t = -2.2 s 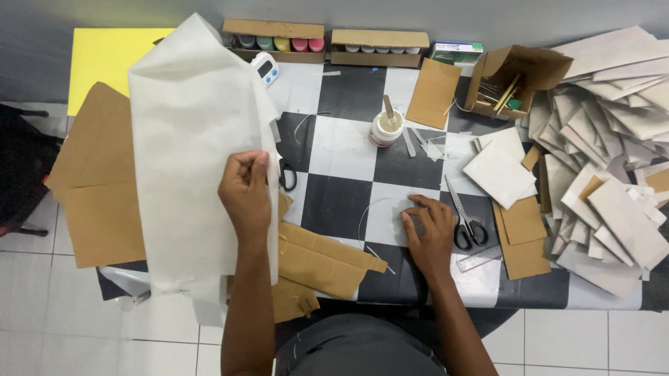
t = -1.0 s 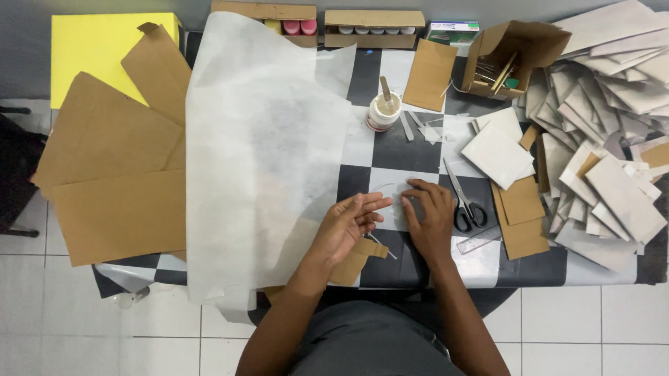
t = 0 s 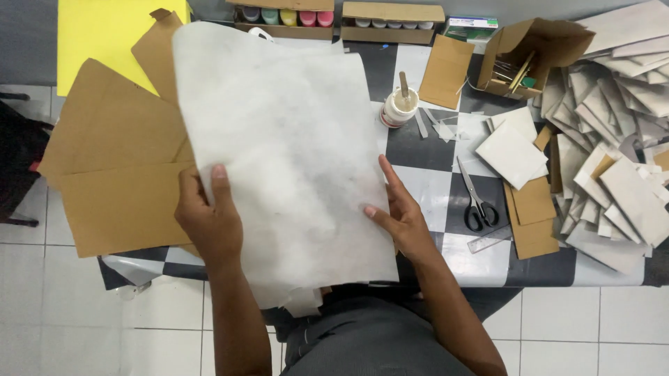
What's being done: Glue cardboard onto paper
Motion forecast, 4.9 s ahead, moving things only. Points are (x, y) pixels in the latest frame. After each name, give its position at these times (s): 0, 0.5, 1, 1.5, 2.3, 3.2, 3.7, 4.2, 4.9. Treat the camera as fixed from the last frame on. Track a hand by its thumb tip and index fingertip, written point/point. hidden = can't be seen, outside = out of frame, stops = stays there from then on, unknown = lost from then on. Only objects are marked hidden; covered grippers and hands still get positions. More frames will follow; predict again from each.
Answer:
large white paper sheet: (287, 167) (212, 159) (212, 135) (292, 143) (283, 154) stops
small creased brown cardboard piece: (446, 72) (446, 72) (446, 72) (446, 72) (446, 72) (456, 82) (419, 188) (413, 186) (416, 182)
left hand: (215, 169)/(215, 179) (180, 246)/(148, 255) (207, 224)/(164, 201) (361, 209)/(362, 178) (380, 206)/(363, 168) (379, 208)/(366, 174) (416, 195)/(406, 181) (417, 197)/(413, 188) (396, 181)/(413, 184)
right hand: (368, 207)/(384, 156) (372, 231)/(364, 195) (362, 262)/(355, 227) (370, 253)/(368, 215) (404, 141)/(408, 105) (436, 103)/(463, 83) (434, 194)/(437, 176) (446, 185)/(439, 170) (490, 181)/(526, 150)

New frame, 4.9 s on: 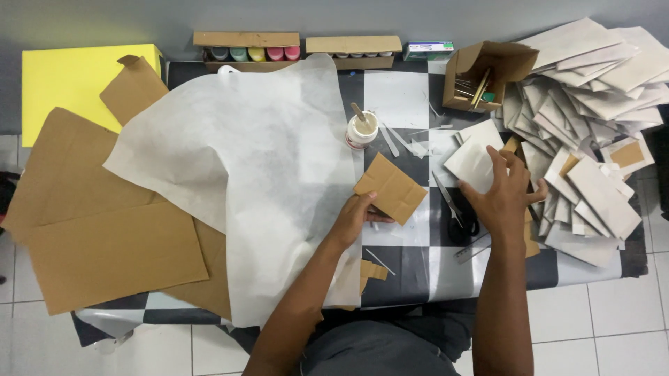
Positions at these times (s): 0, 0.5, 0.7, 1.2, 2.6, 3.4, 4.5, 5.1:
small creased brown cardboard piece: (391, 189) hidden hidden hidden (405, 176) (402, 169) (402, 195) (400, 171)
white paper-covered card: (476, 163) (397, 188) (389, 186) (390, 189) (373, 180) (367, 177) (398, 209) (367, 178)
black-handled scissors: (456, 214) (456, 214) (456, 214) (456, 214) (454, 208) (460, 220) (440, 211) (420, 214)
left hand: (375, 190)/(391, 192) (369, 193)/(378, 167) (360, 188)/(371, 161) (374, 191)/(370, 162) (363, 181)/(360, 172) (356, 177)/(353, 168) (381, 219)/(388, 206) (354, 181)/(351, 171)
right hand: (462, 182)/(490, 150) (386, 213)/(402, 168) (377, 211)/(394, 166) (385, 212)/(393, 171) (450, 230)/(457, 215) (450, 240)/(454, 215) (430, 242)/(437, 205) (409, 249)/(418, 207)

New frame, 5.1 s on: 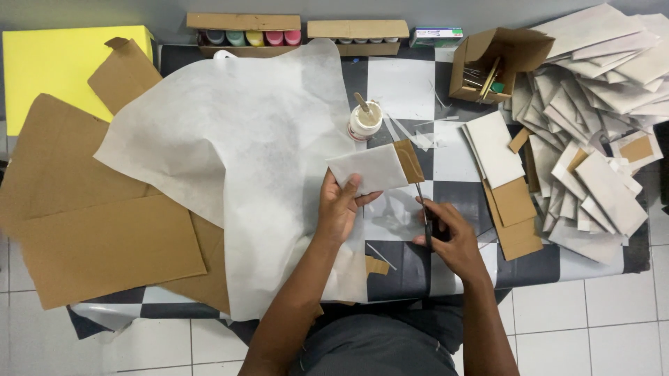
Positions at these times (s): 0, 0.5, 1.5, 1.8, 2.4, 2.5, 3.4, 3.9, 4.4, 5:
small creased brown cardboard piece: (403, 164) (409, 167) (409, 166) (408, 165) (406, 164) (406, 163) (410, 167) (412, 168) (398, 169) (379, 170)
white paper-covered card: (368, 170) (371, 172) (371, 172) (370, 171) (368, 171) (368, 171) (372, 174) (373, 176) (382, 182) (384, 184)
black-handled scissors: (424, 211) (420, 210) (417, 210) (414, 209) (412, 205) (412, 205) (415, 205) (414, 203) (420, 200) (421, 208)
left hand: (355, 174)/(352, 162) (360, 174)/(356, 164) (360, 175)/(356, 166) (360, 174)/(356, 166) (359, 173)/(355, 166) (359, 173)/(355, 166) (362, 175)/(360, 167) (364, 176)/(361, 169) (371, 180)/(369, 174) (373, 175)/(370, 174)
right hand: (410, 242)/(420, 200) (407, 237)/(413, 201) (407, 237)/(409, 199) (404, 233)/(407, 197) (401, 229)/(407, 195) (401, 228)/(407, 194) (404, 222)/(412, 191) (404, 220)/(410, 192) (409, 218)/(420, 187) (424, 217)/(422, 205)

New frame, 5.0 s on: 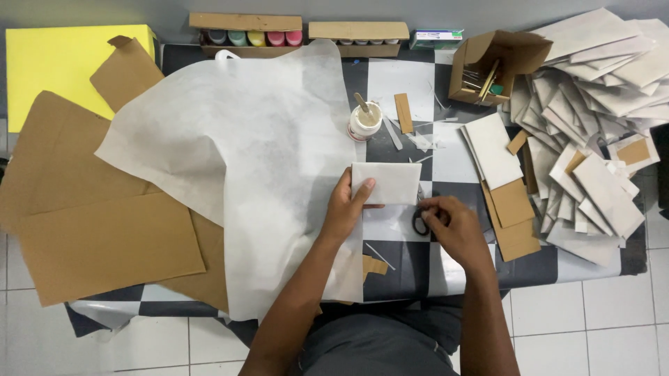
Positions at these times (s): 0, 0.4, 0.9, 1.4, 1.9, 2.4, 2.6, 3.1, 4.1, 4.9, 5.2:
small creased brown cardboard piece: (380, 171) (369, 171) (390, 185) (397, 182) (384, 177) (373, 171) (376, 168) (366, 161) (365, 165) (380, 178) (385, 185)
white paper-covered card: (386, 184) (401, 190) (495, 144) stops
black-handled scissors: (421, 209) (423, 216) (423, 216) (423, 216) (423, 216) (423, 207) (431, 205) (408, 225) (402, 225) (404, 220) (405, 227)
left hand: (375, 176)/(372, 174) (370, 178)/(381, 182) (365, 180)/(372, 165) (379, 189)/(375, 158) (390, 193)/(382, 184) (389, 190)/(370, 174) (389, 190)/(372, 175) (385, 187)/(361, 164) (382, 187)/(360, 164) (393, 203)/(378, 185) (395, 210)/(382, 192)
right hand: (425, 218)/(422, 206) (416, 202)/(427, 195) (504, 185)/(549, 175) (415, 196)/(427, 183) (408, 195)/(409, 197) (421, 230)/(436, 210) (425, 232)/(429, 211) (394, 258)/(397, 214) (389, 255)/(390, 214) (386, 244)/(396, 210) (385, 242)/(397, 207)

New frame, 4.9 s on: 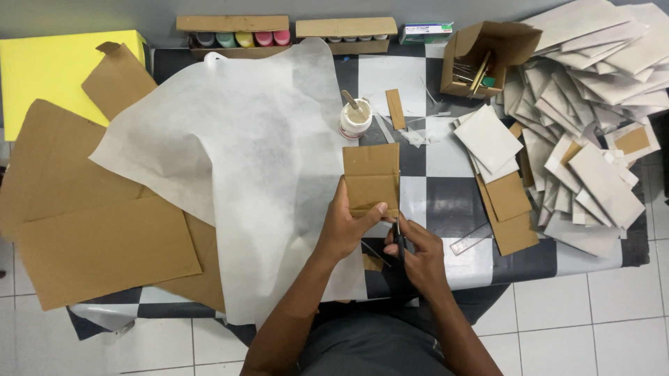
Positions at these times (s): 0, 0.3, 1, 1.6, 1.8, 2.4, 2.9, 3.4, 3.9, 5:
large white paper sheet: (252, 164) (252, 164) (252, 164) (252, 164) (252, 164) (252, 164) (252, 164) (252, 164) (252, 164) (273, 190)
small creased brown cardboard piece: (372, 181) (376, 187) (378, 194) (366, 186) (354, 182) (357, 187) (361, 187) (369, 202) (389, 202) (404, 172)
black-handled scissors: (398, 221) (399, 229) (405, 218) (427, 193) (431, 193) (425, 194) (428, 196) (424, 199) (449, 181) (449, 181)
white glue jar with stick: (354, 118) (354, 118) (354, 118) (354, 118) (354, 118) (354, 118) (354, 118) (354, 118) (354, 118) (415, 92)
left hand: (385, 205)/(371, 187) (388, 212)/(375, 195) (384, 221)/(376, 198) (365, 203)/(359, 187) (356, 206)/(347, 177) (358, 212)/(340, 173) (356, 209)/(345, 179) (362, 215)/(356, 185) (350, 205)/(352, 185) (342, 237)/(334, 204)
right hand: (382, 246)/(392, 211) (381, 244)/(392, 208) (386, 238)/(405, 199) (413, 211)/(433, 191) (424, 211)/(437, 194) (416, 210)/(425, 211) (416, 208)/(424, 210) (411, 208)/(420, 211) (409, 201)/(416, 174) (391, 99)/(423, 75)

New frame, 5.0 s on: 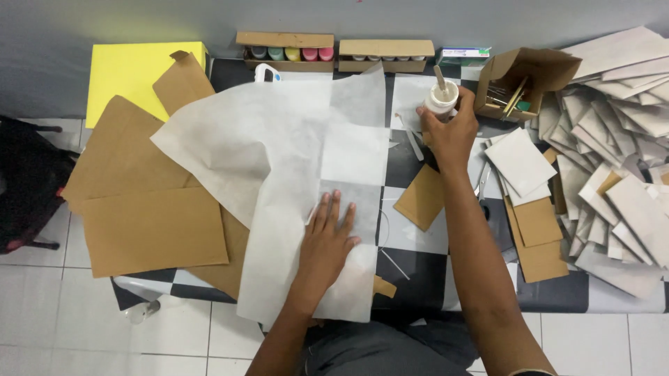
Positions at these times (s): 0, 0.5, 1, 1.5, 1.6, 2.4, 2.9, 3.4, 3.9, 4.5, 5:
large white paper sheet: (298, 183) (339, 194) (385, 196) (308, 152) (287, 142) (288, 170) (272, 172) (282, 169) stops
left hand: (359, 238)/(355, 206) (399, 245)/(402, 220) (306, 205)/(295, 198) (159, 161)/(152, 166) (143, 163)/(138, 169) (381, 220)/(376, 185) (367, 177)/(348, 150) (374, 196)/(368, 167) (367, 201)/(370, 183) (372, 230)/(380, 213) (349, 254)/(359, 236)
right hand: (419, 110)/(452, 89) (395, 193)/(407, 171) (451, 199)/(453, 179) (427, 152)/(464, 111) (388, 166)/(445, 107) (407, 184)/(421, 149) (396, 229)/(406, 218) (404, 248)/(403, 246) (410, 233)/(407, 229) (435, 209)/(424, 213) (415, 223)/(414, 222)

